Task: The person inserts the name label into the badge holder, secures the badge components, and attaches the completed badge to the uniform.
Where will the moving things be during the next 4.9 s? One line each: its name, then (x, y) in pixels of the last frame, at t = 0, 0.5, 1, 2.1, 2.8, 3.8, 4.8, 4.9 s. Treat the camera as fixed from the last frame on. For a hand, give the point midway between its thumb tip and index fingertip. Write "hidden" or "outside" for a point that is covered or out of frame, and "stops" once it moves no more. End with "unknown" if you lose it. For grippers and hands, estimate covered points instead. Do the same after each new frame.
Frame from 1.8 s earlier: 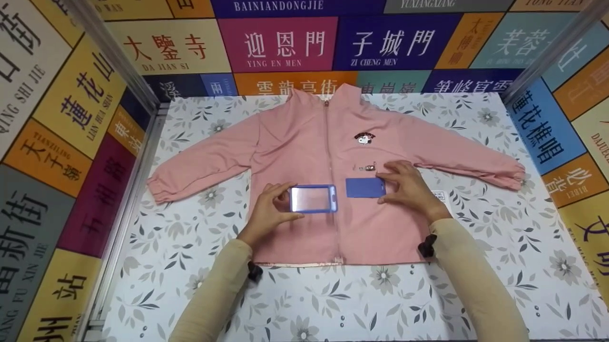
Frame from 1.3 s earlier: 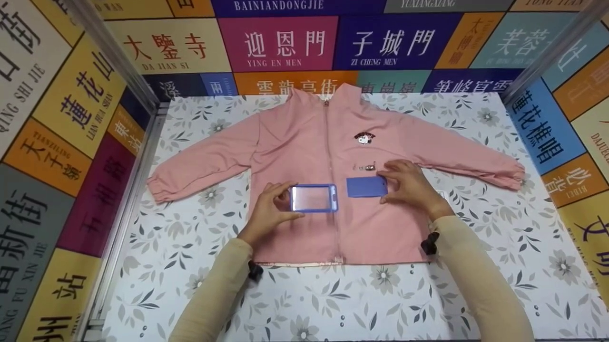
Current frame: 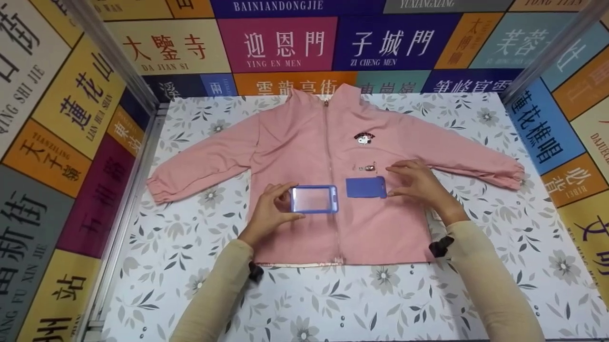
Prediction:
blue badge holder frame with clear window: (314, 199) (314, 200) (315, 201) (316, 202) (315, 203) (318, 201) (330, 194) (331, 194)
white printed name card: hidden (441, 205) (441, 205) (439, 204) (439, 202) (433, 186) (373, 190) (370, 191)
left hand: (308, 196) (309, 196) (309, 197) (311, 198) (310, 199) (313, 197) (325, 190) (325, 191)
right hand: (394, 178) (432, 183) (446, 188) (449, 189) (453, 188) (450, 178) (390, 183) (386, 184)

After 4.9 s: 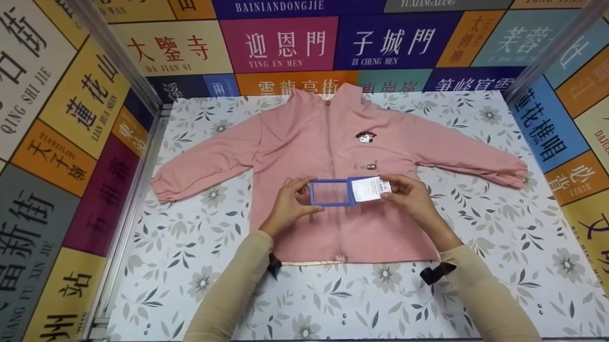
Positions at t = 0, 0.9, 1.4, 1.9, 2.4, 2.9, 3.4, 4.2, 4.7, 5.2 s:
white printed name card: (371, 189) (363, 191) (359, 192) (355, 192) (348, 193) (345, 193) (343, 192) (343, 193) stops
right hand: (387, 182) (379, 185) (374, 186) (368, 186) (362, 186) (360, 187) (366, 183) (361, 186) stops

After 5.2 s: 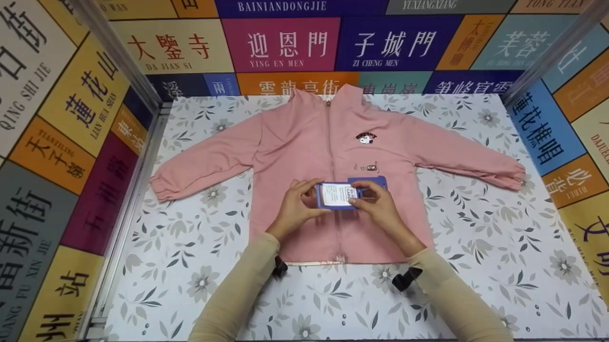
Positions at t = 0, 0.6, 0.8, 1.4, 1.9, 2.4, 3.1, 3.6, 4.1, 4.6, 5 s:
blue badge holder frame with clear window: (340, 196) (340, 195) (340, 195) (339, 195) (337, 193) (330, 194) (320, 196) (320, 197) stops
white printed name card: (339, 195) (339, 195) (339, 195) (338, 195) (337, 192) (331, 194) (321, 195) (321, 196) (318, 191) stops
left hand: (332, 191) (333, 192) (332, 192) (332, 192) (330, 189) (324, 190) (313, 192) stops
right hand: (357, 189) (356, 188) (356, 188) (359, 186) (375, 171) (383, 175) (387, 182) (386, 185) (390, 177) (385, 180) (380, 184)

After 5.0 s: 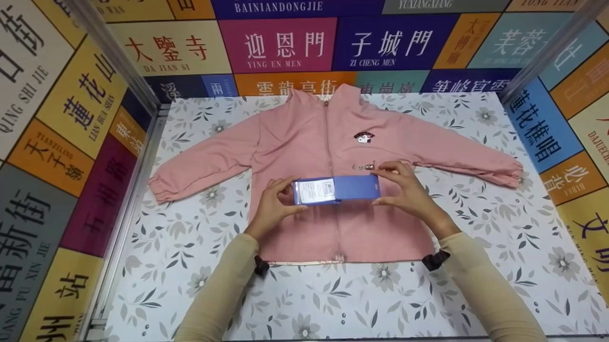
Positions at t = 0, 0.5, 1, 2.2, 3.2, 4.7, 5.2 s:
blue badge holder frame with clear window: (316, 192) (318, 192) (320, 192) (321, 194) (329, 197) stops
solid blue badge back cover: (357, 187) (355, 189) (354, 191) (352, 193) (338, 196) (334, 197) (332, 197)
left hand: (308, 188) (311, 188) (313, 189) (313, 190) (321, 193) stops
right hand: (378, 183) (377, 185) (376, 187) (372, 189) (358, 193) stops

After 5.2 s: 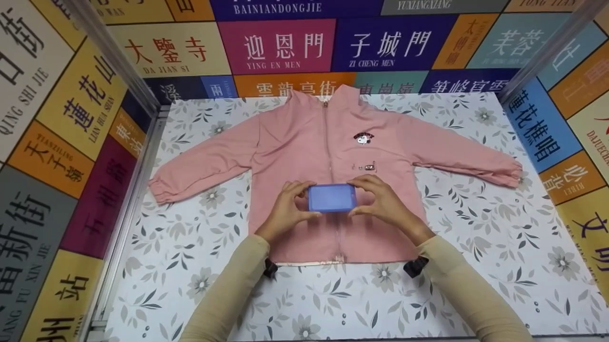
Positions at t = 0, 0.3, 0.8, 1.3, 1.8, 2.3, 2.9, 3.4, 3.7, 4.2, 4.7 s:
right hand: (355, 194) (355, 192) (354, 191) (356, 182) (361, 181) (361, 177) (359, 169) (372, 152) (375, 154) (376, 160) (376, 164)

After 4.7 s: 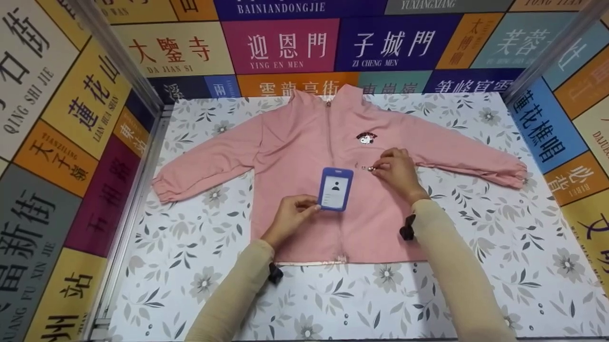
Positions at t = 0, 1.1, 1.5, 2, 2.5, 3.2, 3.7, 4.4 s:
metal badge clip with clear strap: (371, 169) (369, 154) (367, 149) (363, 154) (360, 151) (350, 151) (347, 152) (343, 157)
right hand: (379, 164) (377, 153) (372, 145) (369, 145) (366, 143) (356, 139) (351, 140) (347, 144)

